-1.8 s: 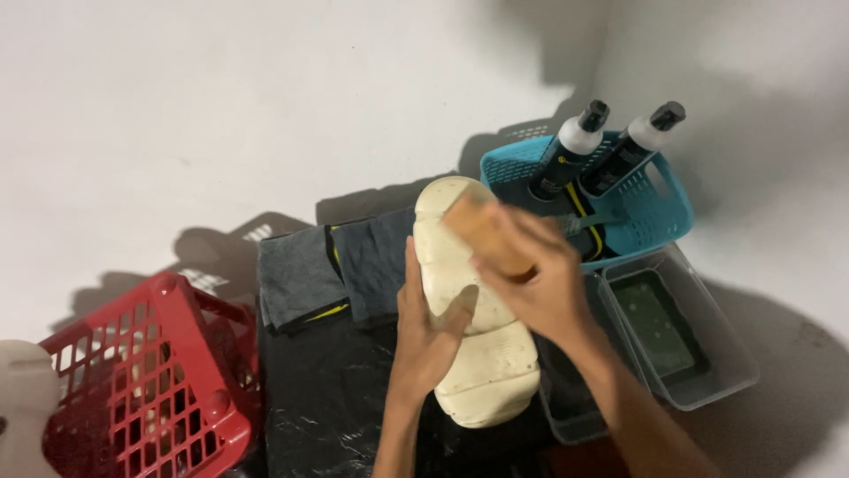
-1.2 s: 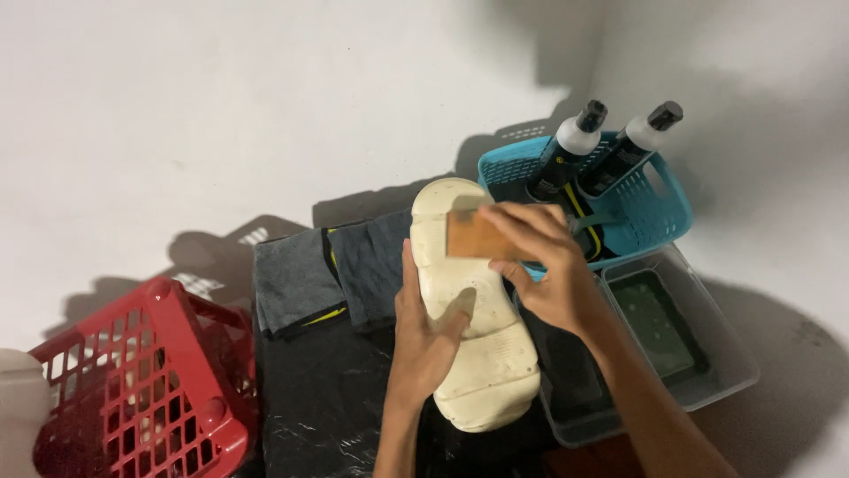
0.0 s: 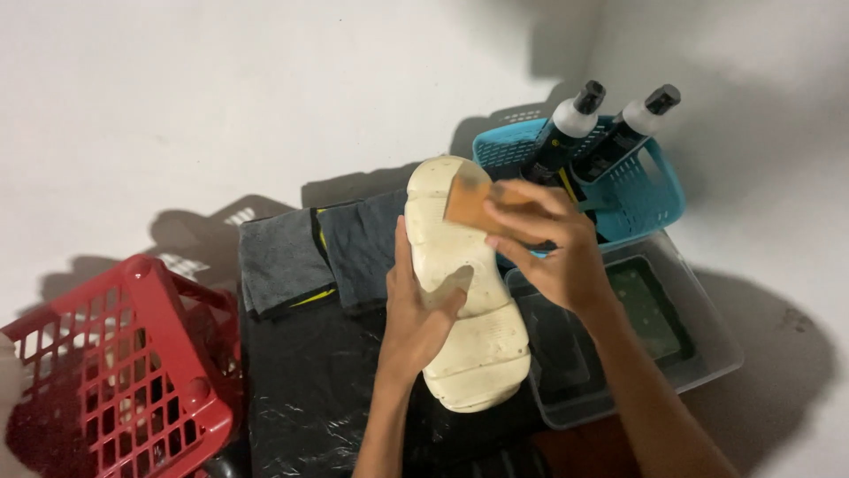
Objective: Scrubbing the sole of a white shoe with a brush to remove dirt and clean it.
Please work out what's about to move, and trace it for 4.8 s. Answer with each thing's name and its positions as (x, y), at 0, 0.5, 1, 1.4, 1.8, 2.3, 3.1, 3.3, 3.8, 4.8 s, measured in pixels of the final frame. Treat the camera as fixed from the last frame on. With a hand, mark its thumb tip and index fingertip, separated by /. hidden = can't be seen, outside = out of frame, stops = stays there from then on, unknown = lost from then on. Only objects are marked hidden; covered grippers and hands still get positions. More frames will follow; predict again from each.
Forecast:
wooden scrub brush: (494, 212) (487, 214) (501, 200) (490, 220) (477, 221) (477, 215) (493, 208) (475, 229) (500, 202) (485, 211)
left hand: (466, 298)/(398, 216) (478, 292)/(404, 208) (464, 298)/(399, 214) (468, 298)/(398, 212) (462, 300)/(401, 216) (455, 309)/(398, 229) (458, 302)/(403, 221) (455, 304)/(401, 219) (465, 291)/(405, 221) (478, 284)/(405, 220)
right hand: (491, 236)/(487, 207) (478, 241)/(477, 208) (492, 221)/(498, 174) (491, 243)/(490, 188) (461, 252)/(484, 196) (464, 238)/(493, 184) (491, 233)/(500, 178) (475, 262)/(477, 203) (487, 224)/(508, 185) (468, 244)/(485, 204)

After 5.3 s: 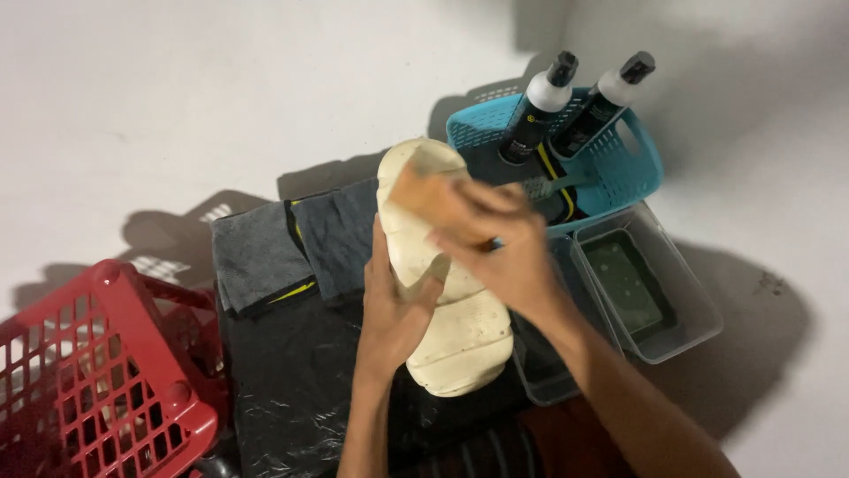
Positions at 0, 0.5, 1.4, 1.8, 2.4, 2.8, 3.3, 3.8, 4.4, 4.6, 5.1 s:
wooden scrub brush: (442, 206) (447, 209) (466, 188) (465, 198) (423, 241) (430, 229) (463, 199) (469, 196) (464, 185) (432, 220) (407, 244)
left hand: (447, 277)/(377, 211) (444, 286)/(377, 212) (451, 275)/(381, 212) (441, 275)/(381, 214) (409, 249)/(370, 215) (412, 258)/(366, 211) (408, 258)/(364, 209) (415, 257)/(373, 208) (416, 258)/(371, 213) (416, 254)/(366, 212) (413, 263)/(365, 206)
right hand: (438, 239)/(445, 197) (450, 239)/(442, 191) (459, 217)/(464, 163) (455, 236)/(471, 188) (416, 270)/(424, 221) (415, 259)/(418, 208) (448, 228)/(454, 189) (454, 225)/(464, 187) (444, 214)/(467, 164) (424, 254)/(428, 199) (411, 279)/(406, 231)

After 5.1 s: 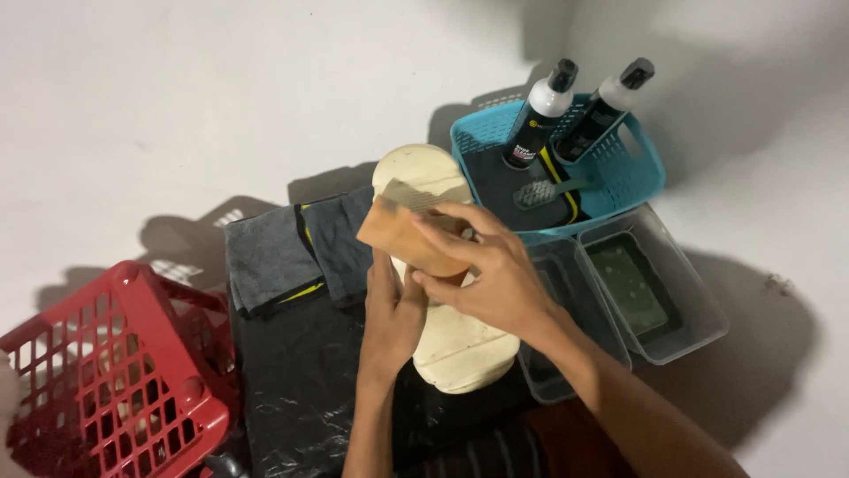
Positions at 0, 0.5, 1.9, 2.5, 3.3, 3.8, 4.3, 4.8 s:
wooden scrub brush: (413, 239) (451, 181) (466, 171) (444, 164) (459, 157) (434, 172) (402, 215) (432, 192)
left hand: (418, 256)/(374, 203) (428, 253)/(383, 211) (437, 269)/(393, 219) (449, 272)/(384, 217) (455, 264)/(389, 215) (456, 267)/(387, 219) (459, 263)/(388, 198) (456, 260)/(385, 213)
right hand: (417, 273)/(412, 226) (465, 228)/(461, 177) (466, 199)/(474, 167) (452, 199)/(455, 163) (463, 194)/(472, 160) (443, 210)/(445, 181) (418, 252)/(409, 228) (436, 231)/(432, 196)

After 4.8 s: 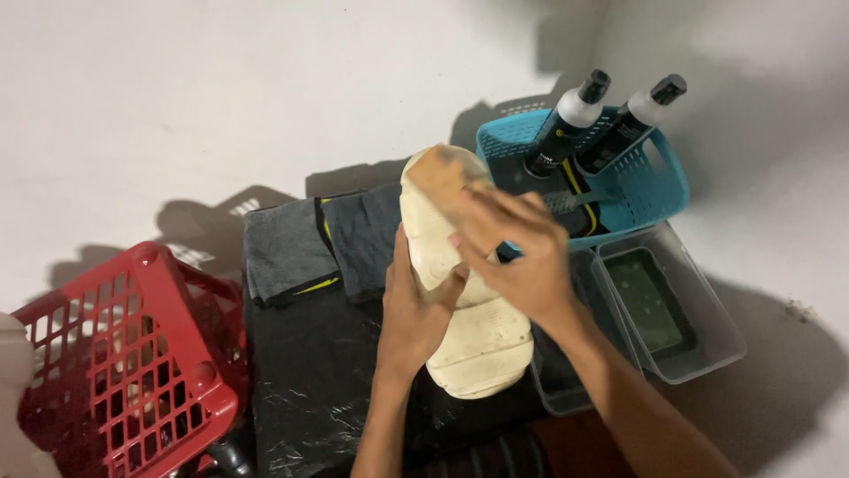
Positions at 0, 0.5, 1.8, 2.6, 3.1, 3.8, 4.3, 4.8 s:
wooden scrub brush: (455, 195) (472, 185) (476, 192) (465, 285) (485, 271) (481, 272) (525, 276) (521, 285)
left hand: (476, 265)/(405, 214) (471, 268)/(401, 220) (475, 288)/(389, 258) (359, 247)/(412, 249) (431, 236)/(431, 238) (428, 254)/(413, 257) (441, 256)/(410, 246) (441, 256)/(412, 243)
right hand: (456, 234)/(456, 199) (473, 220)/(488, 172) (487, 231)/(498, 171) (470, 322)/(466, 260) (480, 307)/(478, 240) (483, 299)/(469, 259) (531, 322)/(517, 286) (530, 322)/(514, 291)

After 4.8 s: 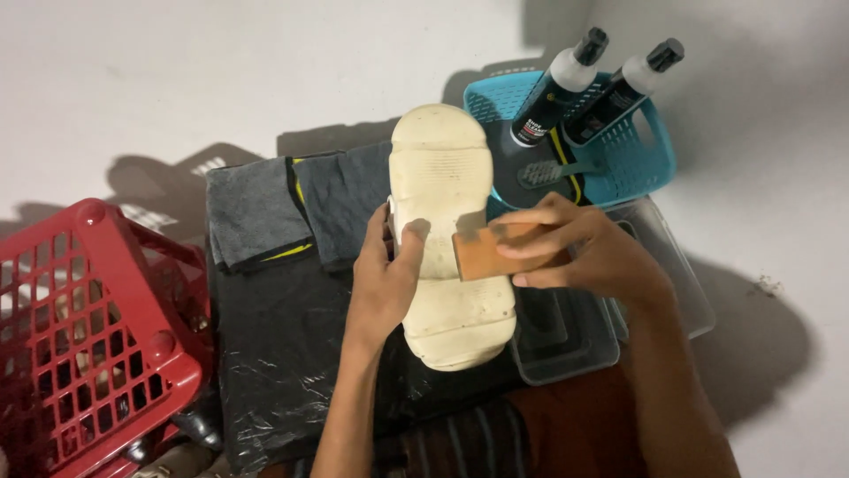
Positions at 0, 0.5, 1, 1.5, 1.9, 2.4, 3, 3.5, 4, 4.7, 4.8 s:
wooden scrub brush: (509, 250) (485, 257) (483, 261) (507, 336) (552, 286) (561, 307) (545, 325) (526, 298) (488, 294) (515, 315) (507, 323)
left hand: (428, 215)/(396, 203) (413, 213)/(392, 206) (415, 212)/(390, 207) (462, 228)/(399, 205) (464, 232)/(401, 200) (452, 230)/(395, 190) (451, 229)/(392, 191) (454, 224)/(392, 189) (446, 227)/(408, 177) (451, 231)/(421, 187) (449, 233)/(414, 192)
right hand: (517, 288)/(502, 256) (495, 296)/(482, 269) (496, 296)/(471, 239) (511, 361)/(492, 312) (547, 325)/(549, 265) (559, 343)/(558, 297) (543, 362)/(543, 330) (527, 335)/(518, 290) (496, 332)/(487, 265) (512, 357)/(516, 283) (508, 363)/(510, 291)

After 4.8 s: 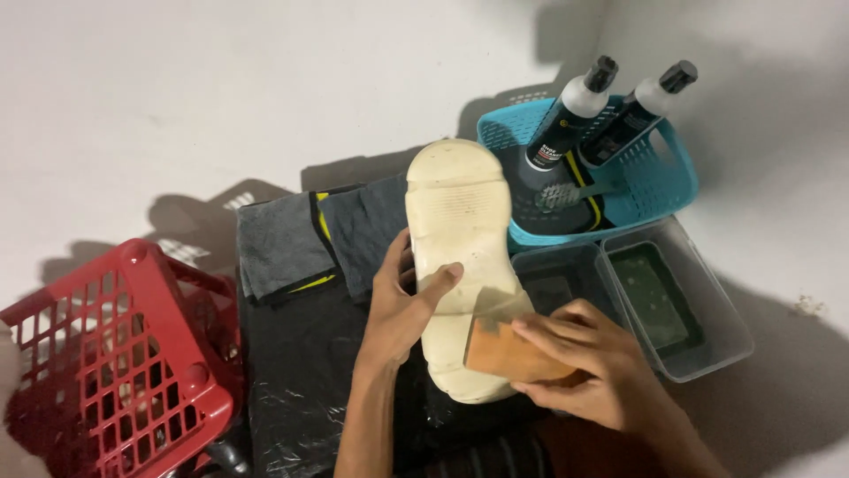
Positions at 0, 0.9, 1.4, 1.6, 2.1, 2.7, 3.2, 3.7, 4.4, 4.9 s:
white clog shoe: (466, 271) (426, 253) (431, 252) (434, 257) (434, 259) (439, 259) (446, 262) (445, 259) stops
wooden scrub brush: (519, 352) (457, 312) (450, 402) (453, 351) (456, 381) (494, 368) (557, 325) (666, 289) (674, 281) (561, 255)
left hand: (456, 265)/(423, 224) (408, 242)/(377, 209) (411, 242)/(383, 206) (416, 242)/(398, 203) (415, 247)/(400, 198) (422, 248)/(403, 199) (449, 245)/(391, 206) (430, 248)/(393, 200) (430, 248)/(397, 203) (431, 250)/(392, 215)
right hand: (522, 393)/(520, 321) (451, 339)/(456, 281) (458, 413)/(428, 374) (456, 369)/(447, 315) (468, 403)/(441, 355) (508, 391)/(476, 347) (547, 367)/(556, 305) (652, 305)/(672, 275) (654, 296)/(686, 261) (562, 283)/(564, 227)

